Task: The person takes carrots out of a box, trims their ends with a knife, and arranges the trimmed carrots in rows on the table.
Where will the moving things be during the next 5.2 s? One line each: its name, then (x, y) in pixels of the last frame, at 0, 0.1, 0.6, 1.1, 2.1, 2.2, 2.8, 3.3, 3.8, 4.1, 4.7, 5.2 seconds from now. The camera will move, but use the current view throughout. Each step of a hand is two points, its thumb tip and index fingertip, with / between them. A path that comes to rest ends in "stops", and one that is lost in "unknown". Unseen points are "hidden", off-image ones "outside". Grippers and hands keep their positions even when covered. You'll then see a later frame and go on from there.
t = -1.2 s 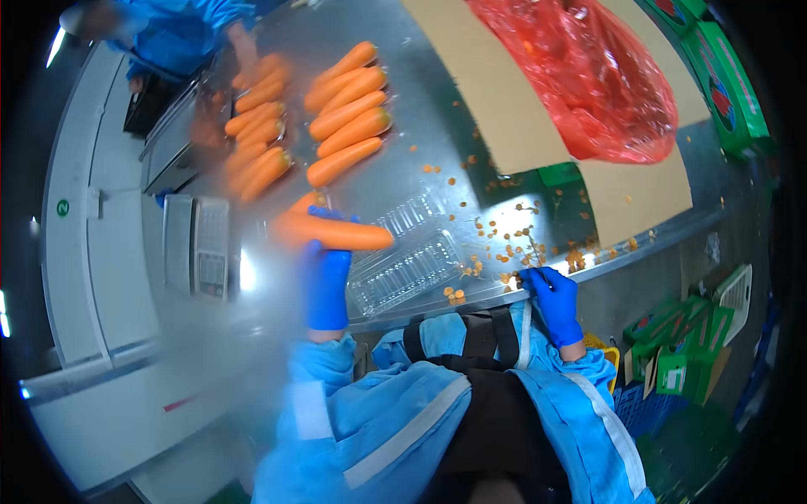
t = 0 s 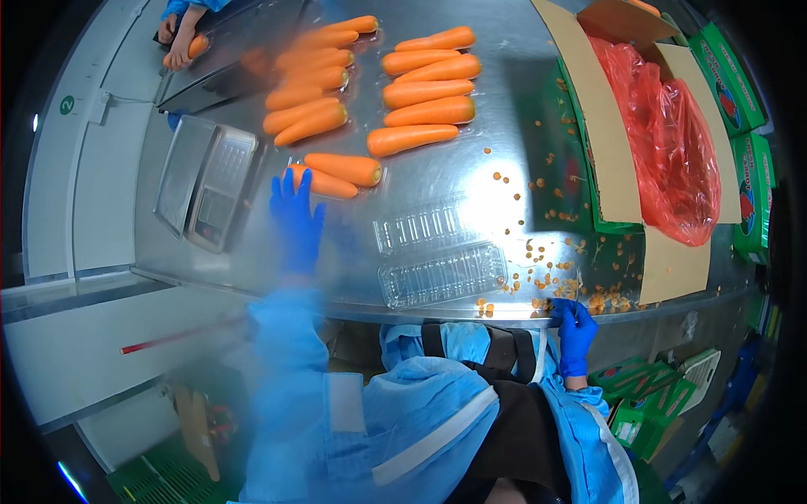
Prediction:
orange carrot: (320, 183) (319, 183) (293, 169) (295, 166) (291, 169) (291, 169) (291, 169) (291, 169) (293, 168) (295, 151) (312, 88) (339, 69)
orange carrot: (344, 168) (344, 168) (313, 148) (312, 146) (308, 143) (309, 143) (308, 147) (310, 149) (343, 61) stops
left hand: (317, 207)/(306, 175) (328, 200)/(315, 165) (308, 174)/(288, 151) (279, 159)/(264, 151) (337, 147)/(325, 122) (338, 146)/(326, 121) (340, 159)/(331, 136) (334, 166)/(343, 140) (322, 168)/(295, 145) (331, 154)/(300, 128) (353, 88)/(327, 68) (382, 200)/(386, 190)

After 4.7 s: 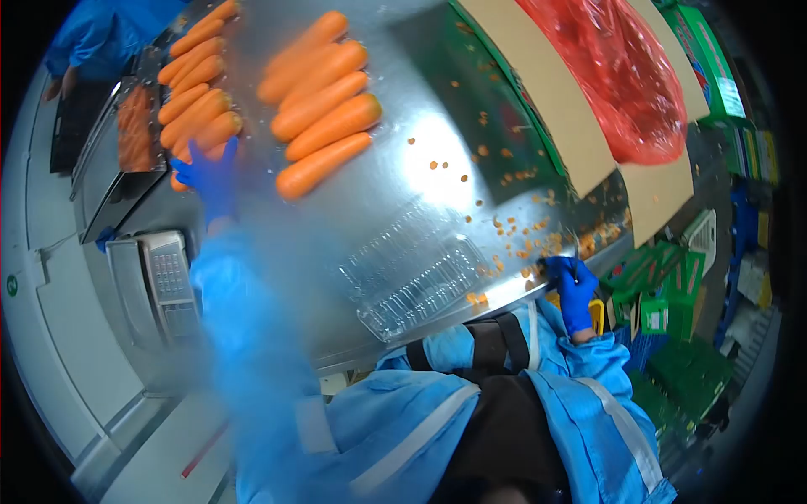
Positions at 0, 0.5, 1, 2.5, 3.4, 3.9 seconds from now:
orange carrot: (198, 166) (210, 139) stops
orange carrot: hidden hidden (629, 43) hidden (670, 262) (642, 253)
red plastic bag: (612, 69) (612, 69) (612, 69) (632, 51) (629, 71) (704, 90)
small knife: (545, 261) (548, 266) (548, 256) (581, 257) (732, 131) hidden
left hand: (239, 143)/(203, 135) (324, 247)/(323, 235) (502, 89)/(511, 64) (571, 7)/(566, 4) (641, 247)/(625, 218) (609, 223)/(608, 222)
right hand: (560, 269)/(554, 260) (559, 272)/(553, 263) (554, 276)/(553, 268) (586, 274)/(584, 259) unknown

